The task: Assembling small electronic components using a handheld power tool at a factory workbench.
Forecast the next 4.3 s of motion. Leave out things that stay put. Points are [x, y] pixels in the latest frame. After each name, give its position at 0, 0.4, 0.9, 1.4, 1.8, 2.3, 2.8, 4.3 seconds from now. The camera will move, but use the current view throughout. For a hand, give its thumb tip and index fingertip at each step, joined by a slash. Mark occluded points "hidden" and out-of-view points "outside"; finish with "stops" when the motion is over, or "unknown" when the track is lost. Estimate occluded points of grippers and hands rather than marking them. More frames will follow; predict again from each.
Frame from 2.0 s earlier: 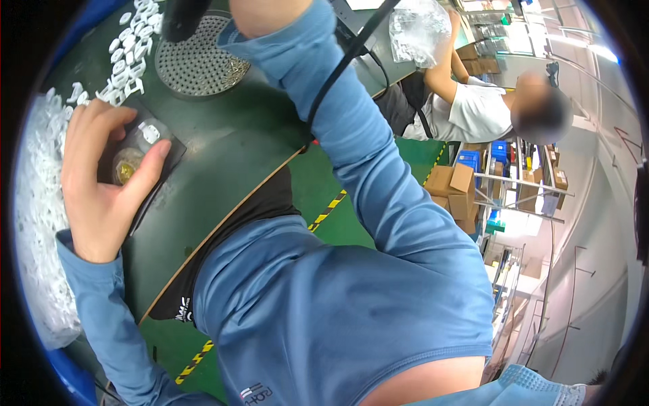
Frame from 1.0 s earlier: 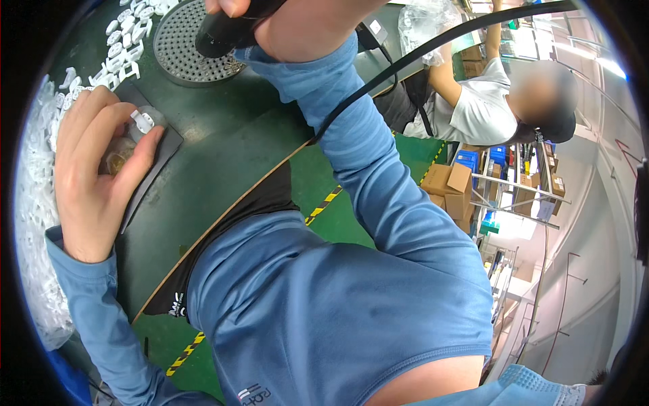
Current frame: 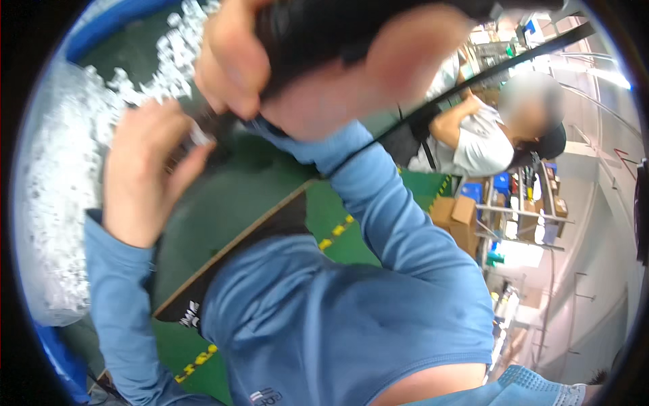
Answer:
black corded electric screwdriver: [324, 36] outside [303, 6] [299, 35] [298, 44] [290, 77] stops
small white plastic clip assembly: [198, 135] [216, 144] [209, 140] [205, 144] [217, 144] [217, 144] [217, 144] [200, 139]
left hand: [199, 147]/[188, 128] [217, 154]/[208, 135] [201, 153]/[191, 134] [201, 155]/[190, 135] [200, 151]/[190, 114] [200, 138]/[199, 127] [199, 141]/[188, 136] [205, 141]/[183, 130]
right hand: [403, 4]/outside [406, 77]/[206, 23] [396, 18]/outside outside outside [463, 20]/outside [510, 81]/outside [250, 94]/[166, 57]

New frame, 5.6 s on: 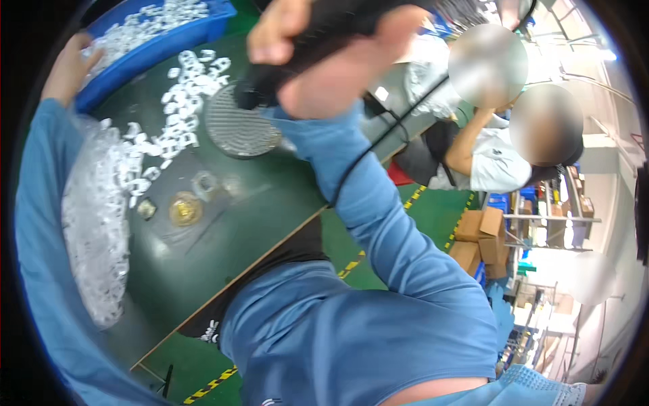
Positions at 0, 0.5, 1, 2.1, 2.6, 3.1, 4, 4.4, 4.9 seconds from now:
black corded electric screwdriver: [319, 36] [220, 51] [220, 67] stops
small white oval plastic base: hidden hidden [153, 169] [204, 181] [206, 186] [204, 184] [193, 197] stops
white plastic clip bracket: hidden hidden hidden hidden hidden hidden hidden [145, 124] [197, 176]
left hand: [98, 41]/[87, 35] [153, 97]/[147, 87] [143, 174]/[163, 163] [114, 152]/[141, 145] unknown
right hand: [414, 22]/outside outside [182, 194]/[165, 141] [216, 190]/[201, 175] [205, 186]/[208, 175] [227, 163]/[226, 155] [206, 205]/[203, 193] [204, 194]/[203, 178] [203, 196]/[190, 173]

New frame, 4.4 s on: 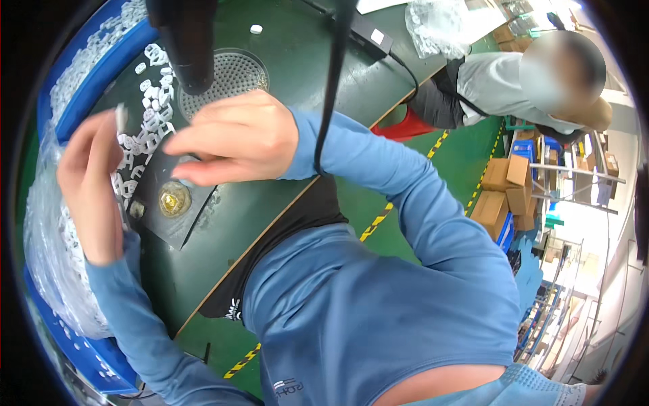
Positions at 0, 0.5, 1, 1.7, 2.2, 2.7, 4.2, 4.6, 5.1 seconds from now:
black corded electric screwdriver: [186, 36] [186, 36] [186, 36] [186, 36] [186, 36] hidden [241, 70] [225, 92] [240, 78]
white plastic clip bracket: [121, 118] [176, 152] [185, 163] stops
left hand: [109, 121]/[118, 117] [107, 165]/[116, 154] [113, 167]/[121, 152] [123, 166]/[129, 153] [160, 171]/[149, 154] [188, 171]/[169, 155] [185, 179]/[168, 155] [188, 175]/[169, 155] [184, 173]/[166, 158]
right hand: [184, 170]/[176, 153] [186, 171]/[169, 151] [198, 180]/[180, 162] [195, 187]/[181, 158] [218, 93]/[190, 8] unknown

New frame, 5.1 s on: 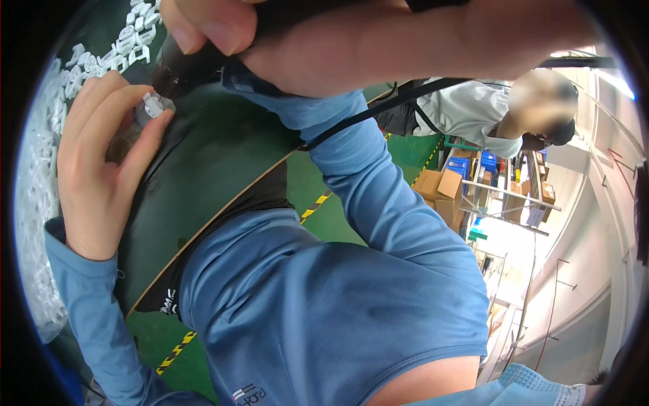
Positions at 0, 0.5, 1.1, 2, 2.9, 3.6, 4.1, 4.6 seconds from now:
black corded electric screwdriver: [248, 28] [199, 51] [259, 28] [260, 20] [236, 22] [199, 29] outside outside
small white oval plastic base: [153, 109] [155, 108] [152, 109] [154, 104] [160, 106] [153, 94] [149, 86] hidden
white plastic clip bracket: [153, 104] [156, 102] [153, 104] [156, 98] [162, 101] [155, 89] [150, 80] hidden
left hand: [148, 119]/[136, 92] [155, 116]/[139, 93] [152, 118]/[138, 93] [153, 115]/[139, 89] [160, 111]/[137, 96] [161, 112]/[143, 91] [139, 85]/[131, 59] unknown

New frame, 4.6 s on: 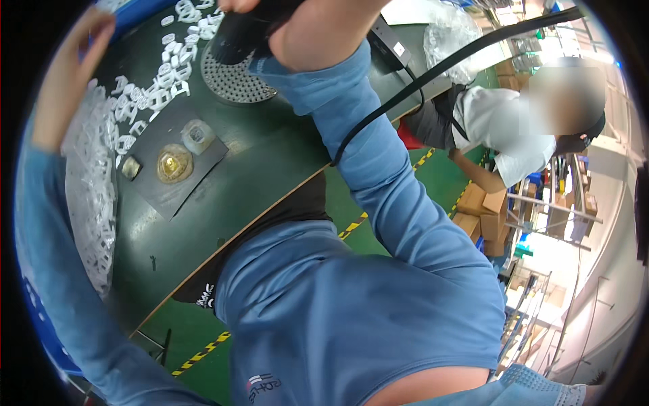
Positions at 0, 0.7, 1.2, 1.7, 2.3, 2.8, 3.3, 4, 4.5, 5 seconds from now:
small white oval plastic base: hidden [124, 70] [211, 136] [207, 123] [201, 126] hidden hidden [207, 125] [207, 125] [200, 130]
white plastic clip bracket: hidden hidden hidden hidden hidden [176, 111] [186, 103] [212, 112] [207, 121] [201, 125]

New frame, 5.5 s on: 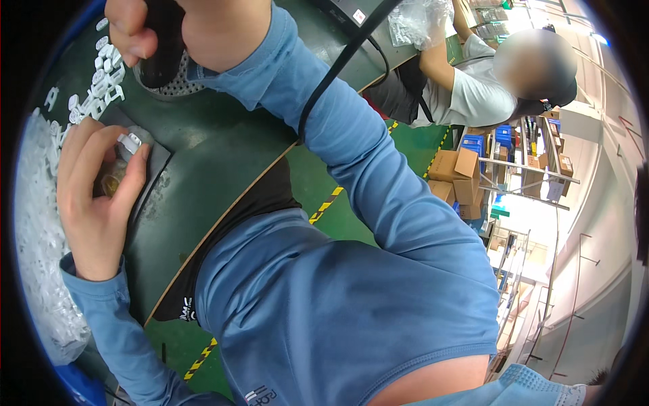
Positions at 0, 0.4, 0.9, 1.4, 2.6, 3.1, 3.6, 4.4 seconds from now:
black corded electric screwdriver: [164, 36] [161, 43] [180, 50] [163, 56] [186, 68] hidden hidden [178, 63]
left hand: [134, 153]/[119, 135] [134, 154]/[117, 135] [136, 152]/[118, 132] [135, 150]/[115, 128] [130, 146]/[122, 136] [133, 156]/[113, 121] unknown

